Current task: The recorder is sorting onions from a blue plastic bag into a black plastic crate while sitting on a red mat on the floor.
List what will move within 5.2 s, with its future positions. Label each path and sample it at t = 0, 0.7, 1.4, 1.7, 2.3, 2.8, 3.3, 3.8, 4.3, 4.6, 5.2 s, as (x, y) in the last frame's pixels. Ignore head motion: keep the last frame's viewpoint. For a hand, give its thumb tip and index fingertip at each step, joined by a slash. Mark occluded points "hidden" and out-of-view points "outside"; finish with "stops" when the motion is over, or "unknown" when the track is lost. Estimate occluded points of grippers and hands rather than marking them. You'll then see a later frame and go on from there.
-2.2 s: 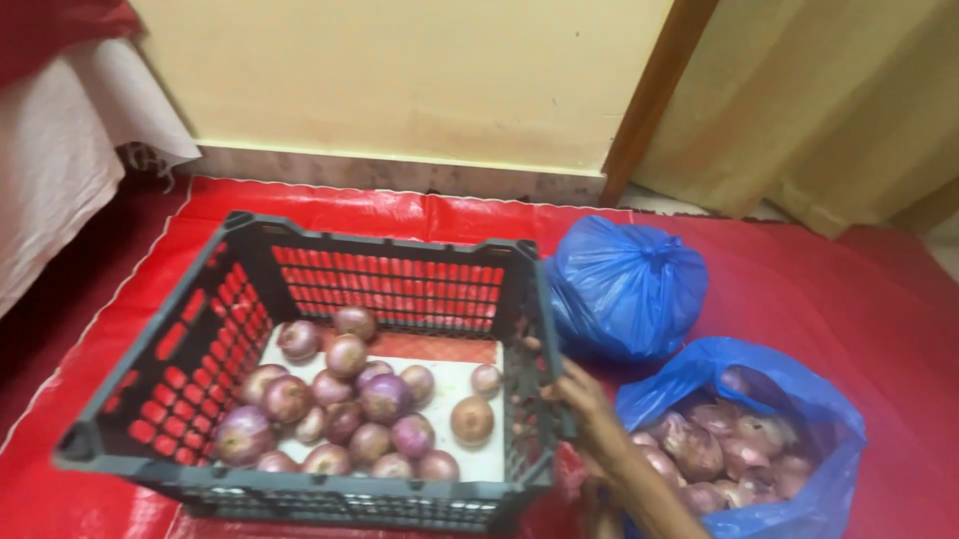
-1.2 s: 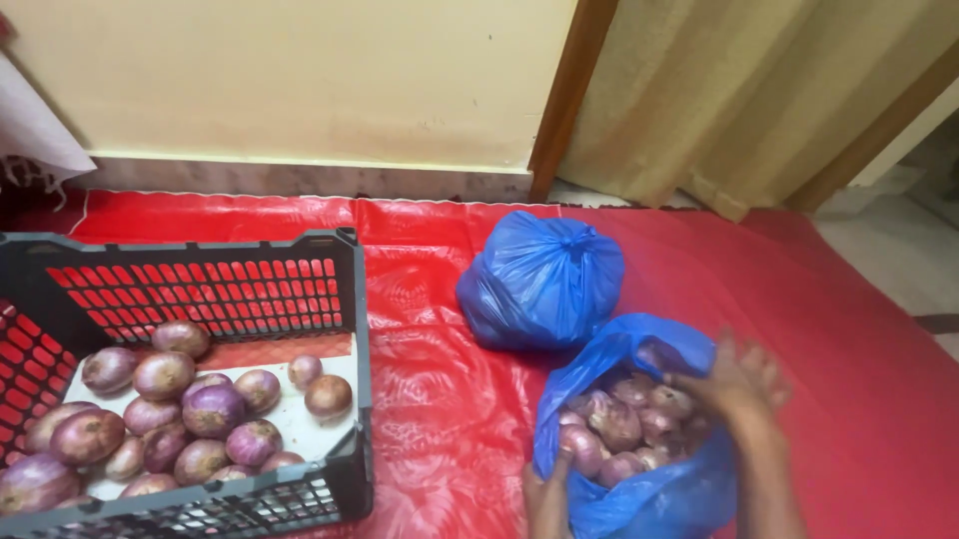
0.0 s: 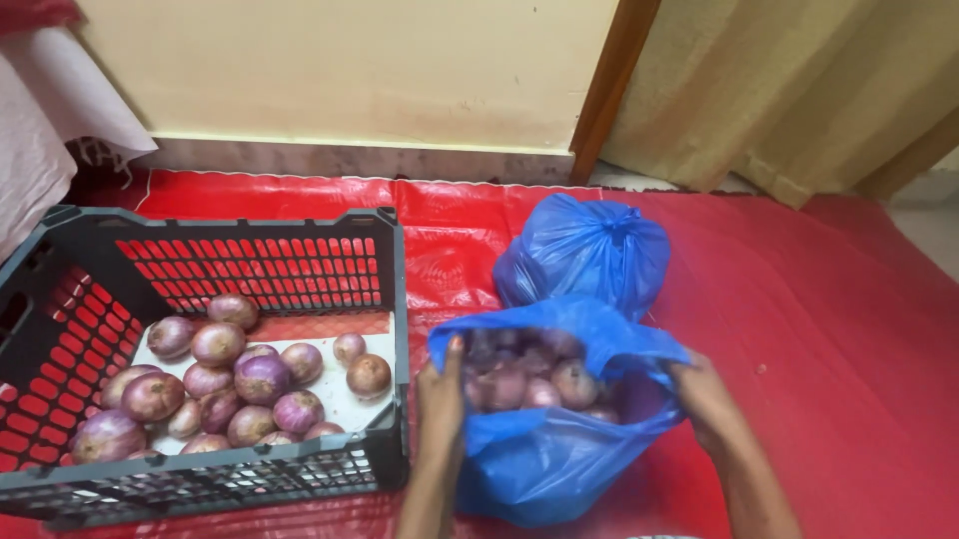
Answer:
open blue bag of onions: (554, 407) (544, 419) (541, 407) (532, 410) stops
small pale pink onion: hidden (489, 465) (489, 465) (489, 465) (489, 465) (479, 459) (512, 416) (508, 395) stops
left hand: (455, 340)/(474, 358) (486, 520)/(454, 437) (515, 481)/(461, 386) (514, 479)/(480, 403) (673, 467)/(610, 387) (496, 479)/(464, 423) (522, 453)/(486, 391) (490, 379)/(519, 379) (486, 371)/(509, 368) (489, 366)/(520, 368) (480, 376)/(499, 364)
right hand: (669, 357)/(651, 353) (662, 396)/(651, 364) (681, 369)/(663, 349) (777, 303)/(692, 279) (726, 343)/(632, 301) (491, 477)/(478, 421) (529, 411)/(515, 392) (551, 393)/(536, 383) (537, 388)/(532, 378) (548, 377)/(540, 372) (543, 389)/(538, 368)

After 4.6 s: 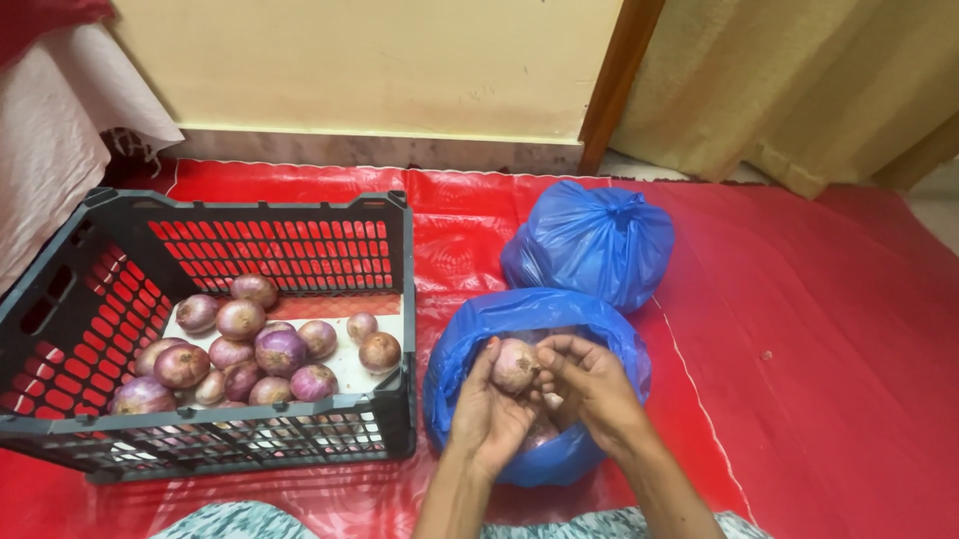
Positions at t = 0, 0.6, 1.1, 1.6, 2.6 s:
small pale pink onion: (514, 367) (512, 371) (551, 350) (542, 344) (349, 401)
left hand: (491, 342)/(521, 345) (483, 353)/(502, 343) (466, 382)/(472, 350) (473, 438)/(484, 401) (471, 454)/(485, 408)
right hand: (547, 353)/(541, 349) (542, 364)/(538, 345) (581, 325)/(546, 328) (570, 331)/(547, 337) (355, 404)/(347, 392)

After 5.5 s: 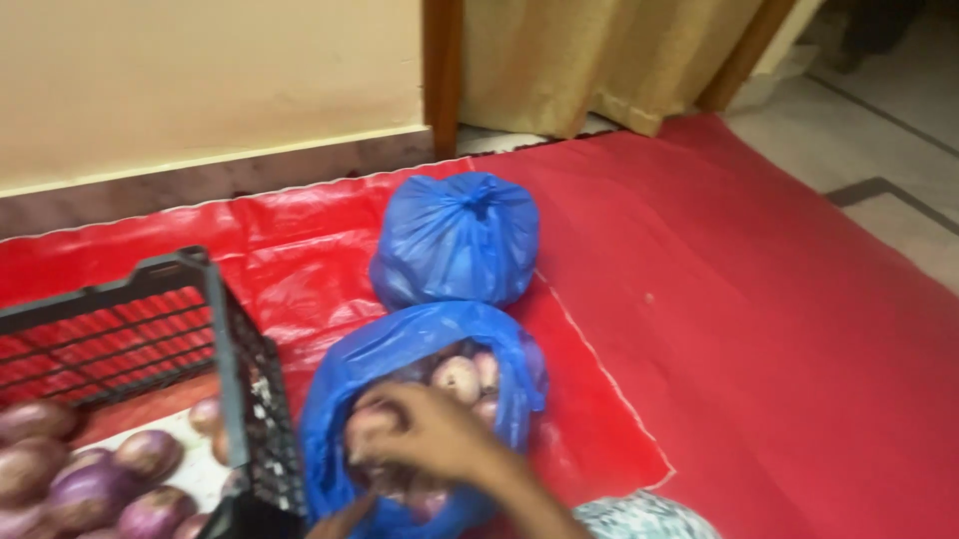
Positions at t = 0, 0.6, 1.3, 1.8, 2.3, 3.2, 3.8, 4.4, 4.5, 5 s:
purple-pink onion: (372, 431) (356, 416) (334, 425) (357, 430) (350, 425) (357, 445) (332, 468) outside outside (15, 524)
right hand: (369, 442)/(363, 414) (369, 399)/(337, 379) (349, 447)/(334, 376) (373, 433)/(359, 388) (377, 433)/(374, 386) (386, 402)/(385, 387) (430, 369)/(421, 338) (454, 341)/(436, 335) (459, 337)/(441, 336) (414, 413)/(403, 394)

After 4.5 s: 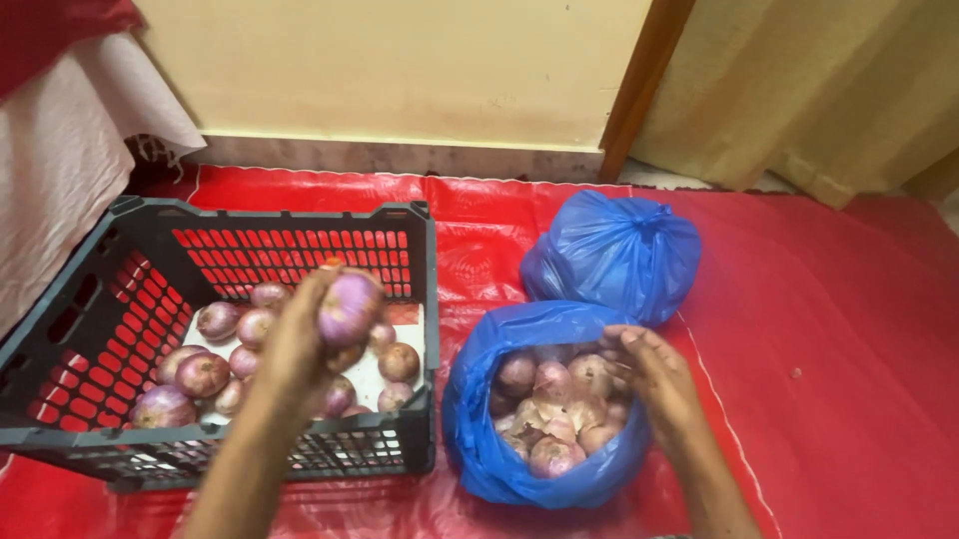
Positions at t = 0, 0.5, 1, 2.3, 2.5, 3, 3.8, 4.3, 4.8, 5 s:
open blue bag of onions: (550, 404) (550, 404) (550, 404) (571, 394) (568, 400) (559, 407) (567, 400) (560, 400) (556, 408) (554, 395)
purple-pink onion: (349, 307) (292, 368) (293, 406) stops
left hand: (330, 268)/(363, 283) (310, 371)/(306, 338) (305, 386)/(314, 355) (498, 393)/(475, 335) (503, 391)/(483, 339) (572, 321)/(570, 315) (593, 284)/(579, 273) (575, 295)/(551, 306) (580, 295)/(562, 285) (640, 449)/(607, 383)
right hand: (629, 340)/(610, 336) (575, 390)/(568, 372) (544, 420)/(521, 413) (653, 282)/(615, 280) (646, 289)/(644, 261) (645, 365)/(660, 324) (649, 324)/(654, 308) (653, 351)/(640, 340) (659, 361)/(651, 354) (645, 346)/(637, 337)

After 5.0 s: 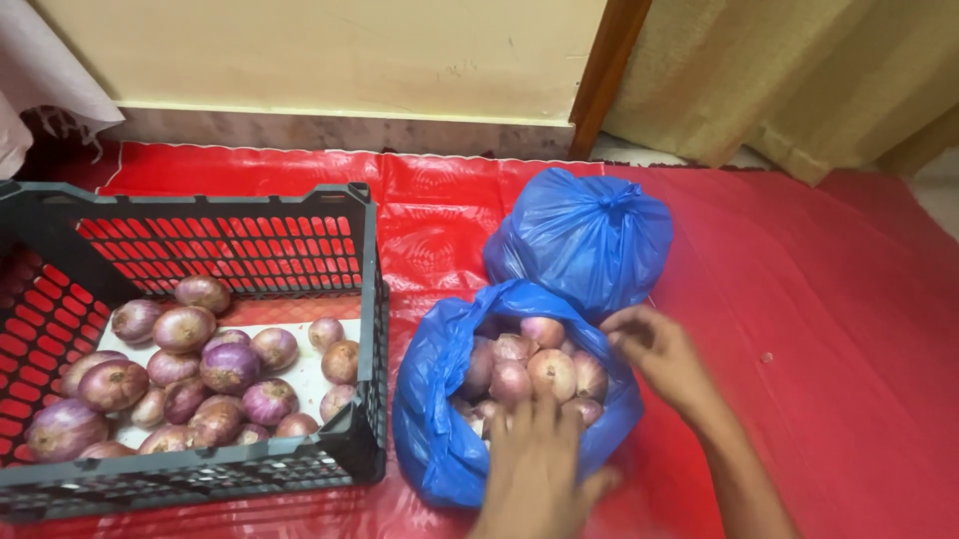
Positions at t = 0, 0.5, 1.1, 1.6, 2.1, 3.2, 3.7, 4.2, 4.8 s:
brownish pink onion: (566, 439) (562, 447) (561, 391) (558, 381) (566, 387) (505, 389) (435, 345) (188, 311) (266, 384)
large flaky pink onion: hidden (513, 475) (513, 475) (513, 475) (513, 475) (513, 475) (513, 475) (513, 474) (520, 434)
left hand: (609, 463)/(573, 389) (557, 537)/(550, 524) (453, 465)/(442, 460) (403, 445)/(425, 420) (493, 471)/(466, 434) (533, 421)/(505, 349) (438, 342)/(430, 304) (205, 325)/(195, 271) (284, 392)/(276, 343)
right hand: (616, 342)/(608, 331) (548, 435)/(580, 390) (570, 377)/(565, 362) (572, 358)/(555, 352) (577, 344)/(562, 351) (537, 381)/(532, 370) (560, 376)/(546, 365) (509, 482)/(504, 443) (518, 462)/(513, 398)

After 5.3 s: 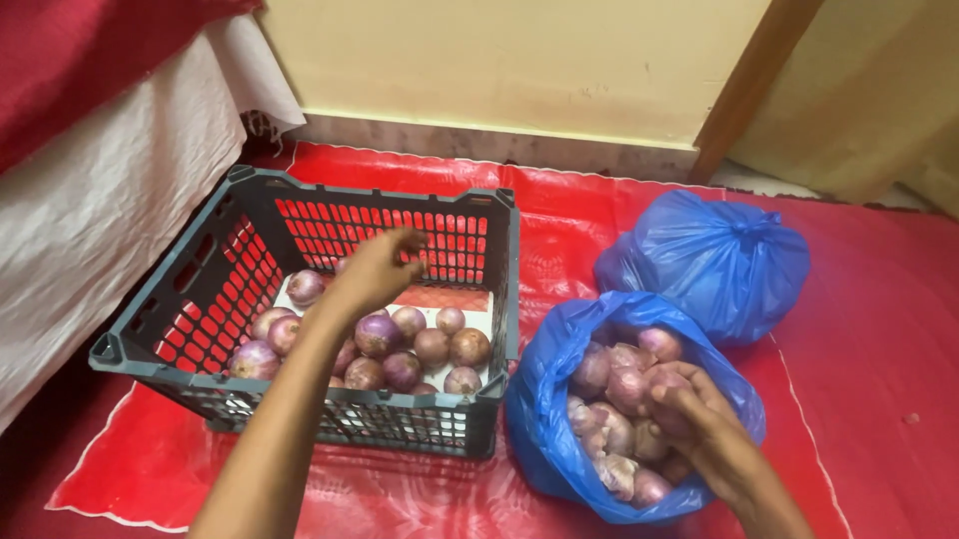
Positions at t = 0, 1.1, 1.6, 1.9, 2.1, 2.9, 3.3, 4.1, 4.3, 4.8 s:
large flaky pink onion: (670, 397) (645, 401) (627, 375) (590, 325) (458, 293) (364, 325) (350, 348) stops
smooth pink onion: (628, 386) (628, 386) (628, 386) (628, 386) (628, 386) (626, 385) (631, 384) (670, 394) (673, 389) (639, 382)
left hand: (429, 272)/(426, 246) (606, 387)/(659, 388) (628, 375)/(613, 344) (569, 306)/(572, 289) (448, 245)/(453, 259) (392, 331)/(379, 296) (382, 337)/(370, 266) (642, 410)/(639, 366) (688, 417)/(656, 373) (669, 408)/(637, 355)
right hand: (668, 385)/(658, 372) (715, 368)/(703, 341) (743, 365)/(733, 342) (784, 364)/(777, 341) (772, 366)/(761, 343) (620, 413)/(626, 357) (620, 404)/(639, 343) (674, 359)/(654, 354) (697, 356)/(661, 362) (708, 357)/(673, 337)

